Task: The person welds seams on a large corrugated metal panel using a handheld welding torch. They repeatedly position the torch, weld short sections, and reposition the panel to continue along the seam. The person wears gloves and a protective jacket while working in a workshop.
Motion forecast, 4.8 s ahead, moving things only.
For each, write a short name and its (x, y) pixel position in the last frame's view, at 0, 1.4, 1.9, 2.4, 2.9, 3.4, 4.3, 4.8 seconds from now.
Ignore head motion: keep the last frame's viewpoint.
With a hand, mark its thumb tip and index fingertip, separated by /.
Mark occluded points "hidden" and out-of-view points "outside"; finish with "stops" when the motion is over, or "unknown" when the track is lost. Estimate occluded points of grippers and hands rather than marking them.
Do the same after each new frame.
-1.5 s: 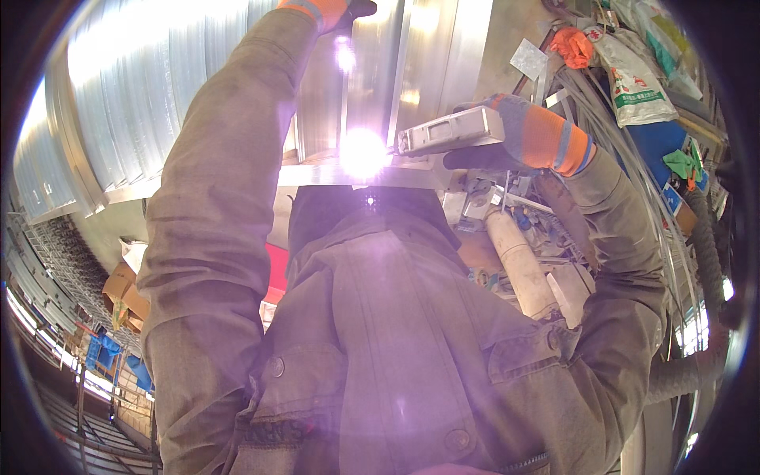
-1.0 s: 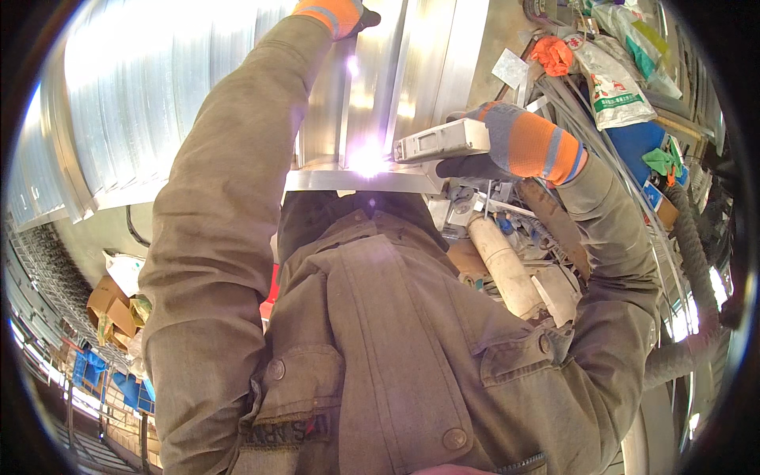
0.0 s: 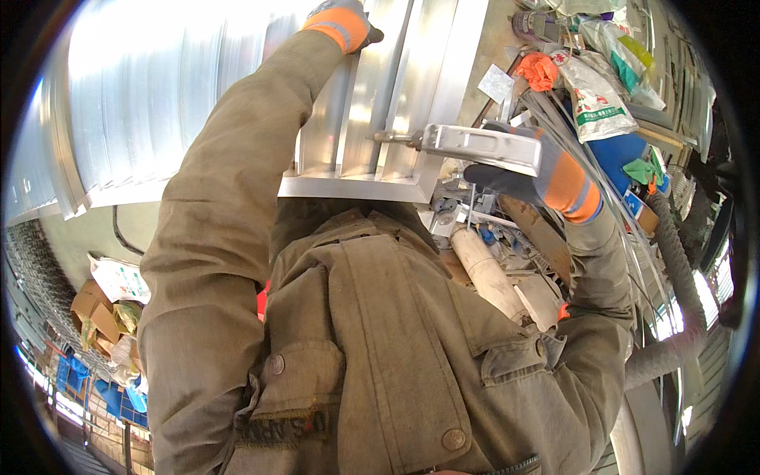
handheld welding torch: (477, 146) (523, 177) (537, 198) (542, 204) (549, 188) (476, 206) (273, 82) (285, 54)
left hand: (377, 35)/(354, 28) (441, 109)/(401, 44) (481, 55)/outside (454, 34)/outside (456, 71)/(398, 14) (117, 158)/(87, 188) (80, 167)/(84, 168) (88, 165)/(74, 170)
right hand: (475, 183)/(473, 153) (510, 191)/(528, 176) (519, 209)/(538, 195) (523, 211)/(540, 201) (530, 201)/(544, 192) (451, 227)/(472, 209) (260, 112)/(281, 120) (287, 53)/(296, 79)

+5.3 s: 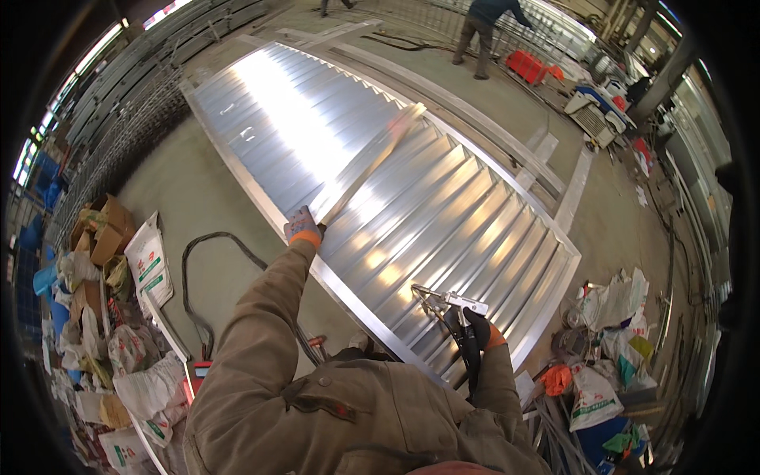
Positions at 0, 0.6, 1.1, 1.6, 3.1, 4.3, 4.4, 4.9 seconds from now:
handheld welding torch: (463, 304) (444, 308) stops
long aluminum slat: (366, 165) (310, 234) (271, 325) (215, 334) (141, 402) (180, 430) (181, 429) (191, 434)
left hand: (323, 227)/(305, 213) (313, 335)/(292, 325) (273, 388)/(254, 375) (245, 400)/(229, 391) (234, 435)/(243, 441) unknown
right hand: (469, 309)/(459, 313) (482, 294)/(497, 291) (369, 204)/(368, 195) (213, 221)/(214, 228) (166, 365)/(159, 351) (187, 395)/(181, 394) (187, 394)/(181, 394) (191, 389)/(185, 393)

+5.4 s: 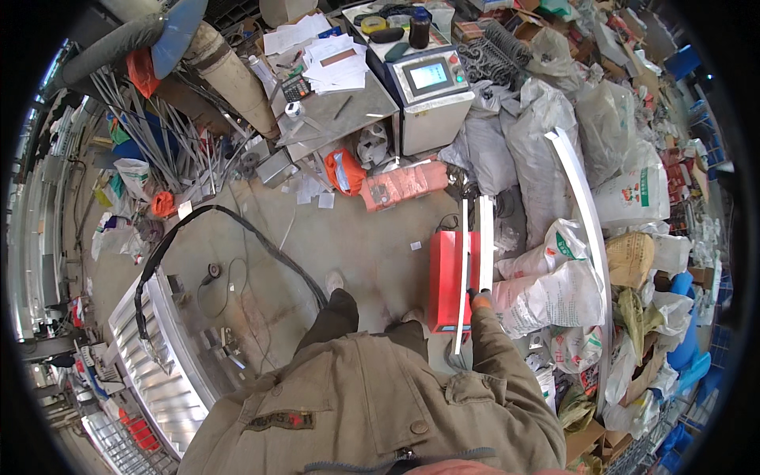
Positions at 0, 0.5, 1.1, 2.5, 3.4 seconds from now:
long aluminum slat: (486, 251) (462, 234) (462, 234) hidden hidden
right hand: (468, 289)/(480, 291) (370, 271)/(386, 269) (329, 220)/(339, 217) (204, 158)/(210, 156) (152, 203)/(156, 199)

